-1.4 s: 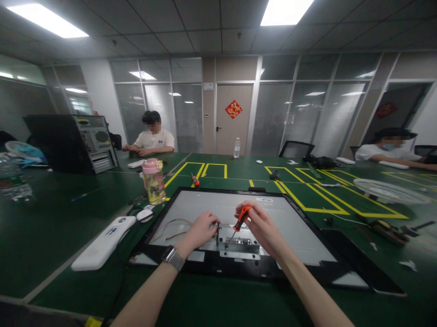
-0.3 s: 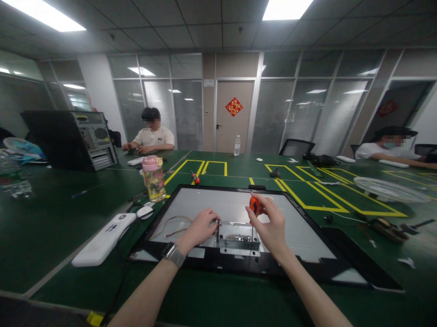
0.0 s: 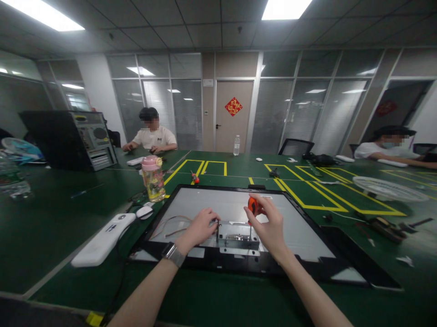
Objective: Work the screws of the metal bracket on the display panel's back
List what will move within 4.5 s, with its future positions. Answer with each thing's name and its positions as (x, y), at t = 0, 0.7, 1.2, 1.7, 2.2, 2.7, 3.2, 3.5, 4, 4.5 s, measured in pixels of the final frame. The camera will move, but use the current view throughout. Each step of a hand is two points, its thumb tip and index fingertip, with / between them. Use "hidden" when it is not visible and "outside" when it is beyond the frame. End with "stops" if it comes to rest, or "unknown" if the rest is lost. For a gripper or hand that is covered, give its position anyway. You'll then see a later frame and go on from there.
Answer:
orange and black screwdriver: (253, 211) (253, 217) (252, 218) (252, 217) (259, 219) (256, 218) stops
right hand: (244, 217)/(245, 206) (253, 210)/(245, 207) (254, 210)/(246, 211) (252, 211)/(244, 207) (252, 213)/(252, 213) (257, 208)/(251, 210) (251, 211)/(248, 208) (253, 211)/(247, 212) stops

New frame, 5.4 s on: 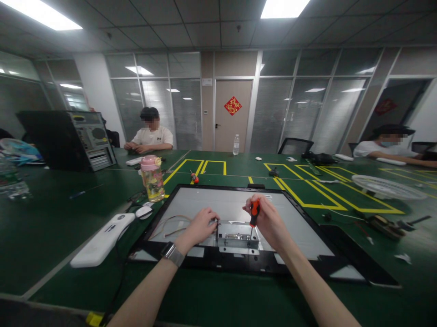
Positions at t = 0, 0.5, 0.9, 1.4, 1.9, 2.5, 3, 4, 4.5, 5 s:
orange and black screwdriver: (254, 217) (254, 218) (253, 217) (252, 216) (252, 217) (251, 216) (252, 212) (237, 218) stops
right hand: (255, 208)/(249, 212) (253, 210)/(248, 213) (255, 209)/(246, 211) (253, 209)/(244, 206) (248, 213)/(243, 209) (249, 212)/(241, 204) (247, 215)/(247, 208) (239, 219)/(234, 207) (247, 213)/(238, 211) (245, 215)/(239, 215)

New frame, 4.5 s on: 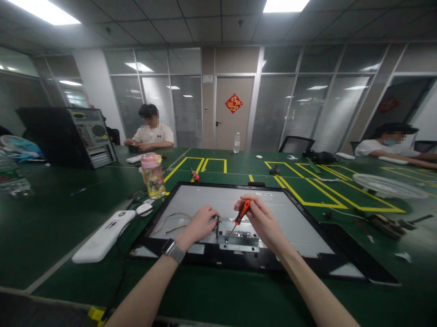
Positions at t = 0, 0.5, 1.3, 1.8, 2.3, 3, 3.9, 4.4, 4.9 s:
orange and black screwdriver: (240, 216) (240, 216) (229, 215) (235, 216) (234, 211) (232, 211) (233, 210) (234, 211) (241, 204)
right hand: (248, 211)/(239, 209) (246, 212)/(240, 213) (225, 212)/(216, 211) (233, 216)/(228, 208) (230, 221)/(227, 204) (227, 226)/(226, 202) (228, 226)/(227, 199) (230, 225)/(228, 199) (241, 210)/(244, 192)

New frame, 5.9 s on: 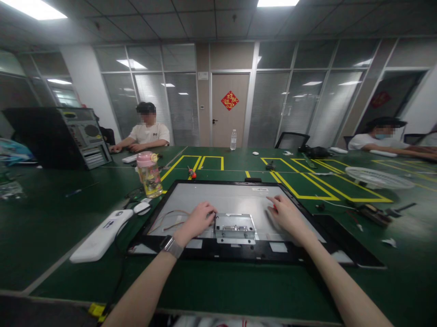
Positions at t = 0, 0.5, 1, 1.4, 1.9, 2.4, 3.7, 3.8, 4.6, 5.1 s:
orange and black screwdriver: (268, 208) (281, 212) (281, 212) (281, 212) (276, 210) (263, 203) (254, 207) stops
left hand: (209, 223)/(213, 225) (215, 246)/(218, 223) stops
right hand: (266, 216)/(262, 208) (250, 246)/(241, 222) (249, 244)/(244, 226) (250, 240)/(244, 224) (279, 222)/(275, 219) (260, 208)/(261, 203) (246, 221)/(249, 206) (250, 219)/(253, 200) (246, 219)/(250, 202) (250, 214)/(253, 202)

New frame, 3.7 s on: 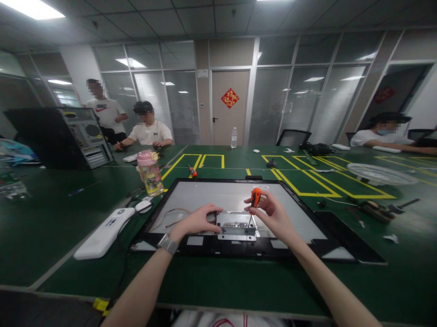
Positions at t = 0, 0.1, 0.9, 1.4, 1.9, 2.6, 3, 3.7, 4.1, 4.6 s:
orange and black screwdriver: (254, 203) (256, 201) (254, 203) (256, 205) (253, 207) (256, 207) (257, 206) (259, 205) (262, 204) (289, 191)
right hand: (247, 218)/(250, 203) (250, 216)/(254, 197) (246, 216)/(250, 199) (250, 211)/(254, 199) (257, 206)/(249, 201) (260, 205)/(253, 200) (260, 206)/(255, 196) (256, 210)/(256, 197) (254, 213)/(257, 196) (280, 201)/(289, 199)

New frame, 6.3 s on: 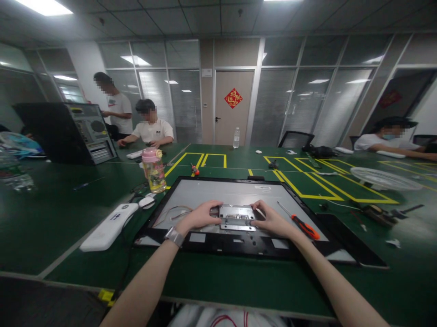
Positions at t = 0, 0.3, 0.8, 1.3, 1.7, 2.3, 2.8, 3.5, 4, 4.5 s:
orange and black screwdriver: (299, 223) (299, 223) (299, 223) (299, 223) (299, 223) (299, 223) (299, 223) (299, 223) (294, 219) (291, 216)
silver metal bracket: (238, 217) (238, 218) (238, 223) (238, 225) (237, 225) (238, 226) (238, 225) (235, 225) (239, 226) (239, 225)
left hand: (217, 232)/(219, 213) (217, 233)/(219, 213) (215, 240)/(222, 217) (225, 239)/(228, 224) (226, 242)/(229, 224) (229, 243)/(230, 232) (227, 238)/(222, 237) (225, 234)/(223, 227) (222, 239)/(225, 230) (224, 237)/(226, 230)
right hand: (248, 230)/(251, 220) (249, 232)/(251, 220) (251, 239)/(252, 225) (247, 239)/(242, 221) (245, 239)/(240, 225) (246, 240)/(237, 230) (245, 239)/(237, 231) (245, 238)/(235, 234) (277, 209)/(273, 209) (285, 219)/(288, 224)

